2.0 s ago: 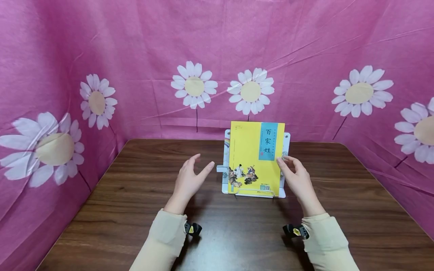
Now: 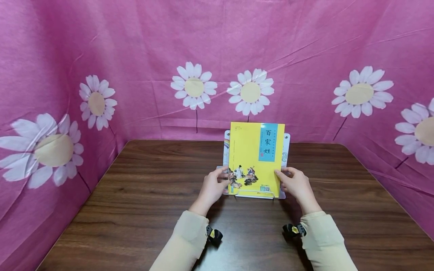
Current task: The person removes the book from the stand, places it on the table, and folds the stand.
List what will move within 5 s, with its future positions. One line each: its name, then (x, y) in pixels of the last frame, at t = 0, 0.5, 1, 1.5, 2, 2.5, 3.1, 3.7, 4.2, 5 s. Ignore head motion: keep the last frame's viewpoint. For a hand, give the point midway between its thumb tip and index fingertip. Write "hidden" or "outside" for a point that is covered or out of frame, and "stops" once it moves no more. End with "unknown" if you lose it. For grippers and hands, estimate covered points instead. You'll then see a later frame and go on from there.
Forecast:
yellow book: (256, 160) (256, 159) (255, 156) (254, 148) (247, 151) (239, 156) (236, 161) (232, 165) (226, 168) (216, 170)
left hand: (234, 175) (235, 173) (234, 171) (231, 165) (224, 163) (217, 169) (212, 171) (209, 174) (204, 177) (194, 177)
right hand: (284, 172) (284, 172) (284, 167) (284, 161) (278, 163) (270, 168) (266, 167) (262, 169) (257, 170) (247, 172)

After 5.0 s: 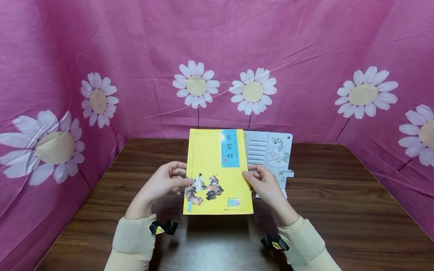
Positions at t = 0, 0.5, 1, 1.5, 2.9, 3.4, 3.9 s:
yellow book: (218, 170) (210, 171) (202, 172) (196, 171) (189, 171) (188, 173) (189, 176)
left hand: (195, 176) (187, 178) (180, 179) (172, 178) (168, 173) (169, 176) (169, 180)
right hand: (248, 172) (241, 175) (234, 176) (226, 176) (217, 177) (215, 179) (215, 183)

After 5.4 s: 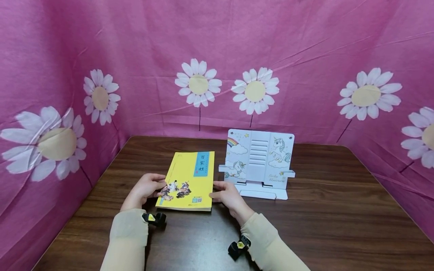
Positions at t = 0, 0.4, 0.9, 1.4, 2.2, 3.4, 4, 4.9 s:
left hand: (168, 183) (168, 183) (169, 183) (168, 178) (176, 164) (201, 158) (215, 160) (222, 163)
right hand: (213, 191) (214, 192) (214, 191) (216, 187) (224, 176) (268, 158) (286, 157) (297, 165)

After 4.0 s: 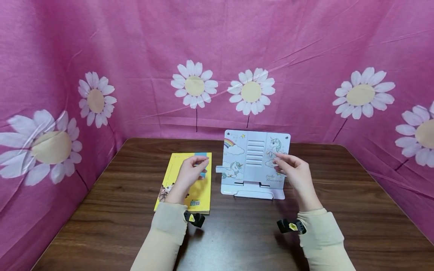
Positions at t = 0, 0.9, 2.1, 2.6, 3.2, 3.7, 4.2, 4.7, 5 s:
left hand: (212, 161) (219, 164) (223, 167) (224, 169) (224, 172) (226, 178) (229, 187) (233, 188) (232, 176)
right hand: (282, 157) (293, 165) (291, 171) (291, 172) (289, 170) (288, 168) (287, 168) (286, 170) (287, 179)

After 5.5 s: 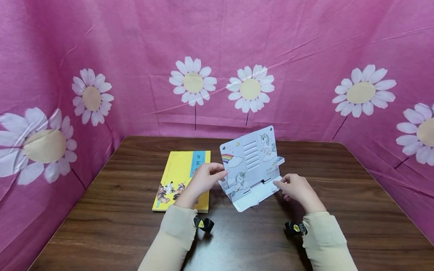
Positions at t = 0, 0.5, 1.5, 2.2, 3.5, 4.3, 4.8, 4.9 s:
left hand: (232, 173) (232, 173) (234, 176) (232, 169) (236, 163) (239, 163) (243, 164) (244, 165)

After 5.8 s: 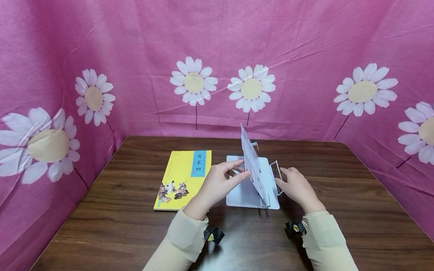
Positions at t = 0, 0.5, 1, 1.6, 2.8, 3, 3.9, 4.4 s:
white unicorn book stand: (254, 172) (253, 172) (253, 172) (254, 172) (264, 174) (265, 174) (263, 173) (260, 173)
left hand: (253, 168) (252, 167) (250, 164) (253, 164) (253, 184) (252, 185) (255, 180) (256, 167)
right hand: (283, 175) (267, 168) (257, 165) (256, 163) (280, 158) (282, 158) (278, 158) (269, 161)

